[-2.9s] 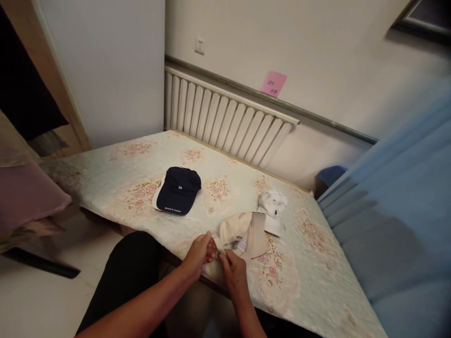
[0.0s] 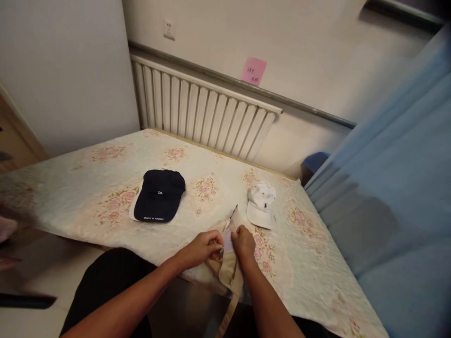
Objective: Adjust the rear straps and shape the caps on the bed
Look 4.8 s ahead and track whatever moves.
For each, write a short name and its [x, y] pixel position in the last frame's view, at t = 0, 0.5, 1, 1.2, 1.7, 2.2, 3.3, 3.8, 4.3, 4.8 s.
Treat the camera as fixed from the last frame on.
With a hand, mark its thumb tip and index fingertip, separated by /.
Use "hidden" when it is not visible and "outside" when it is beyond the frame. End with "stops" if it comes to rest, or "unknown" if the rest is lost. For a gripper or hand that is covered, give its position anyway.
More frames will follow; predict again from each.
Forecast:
left hand: [224, 248]/[222, 248] [226, 249]/[224, 249] [226, 249]/[225, 249] [226, 247]/[225, 247] [226, 244]/[223, 244] [220, 241]/[218, 241] [217, 238]/[216, 238] stops
right hand: [236, 233]/[238, 233] [239, 239]/[239, 233] [244, 238]/[239, 234] [236, 234]/[239, 231] [233, 232]/[234, 230] [237, 230]/[233, 230] [235, 225]/[236, 222] stops

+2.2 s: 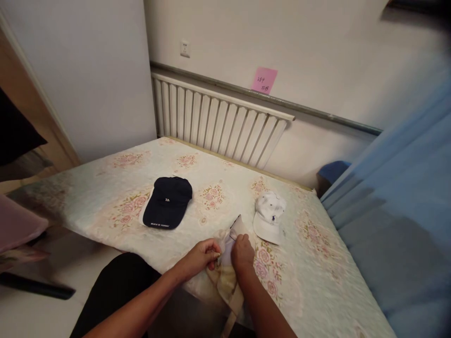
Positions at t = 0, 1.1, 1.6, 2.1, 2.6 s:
right hand: [242, 243]/[238, 242] [240, 237]/[242, 234] stops

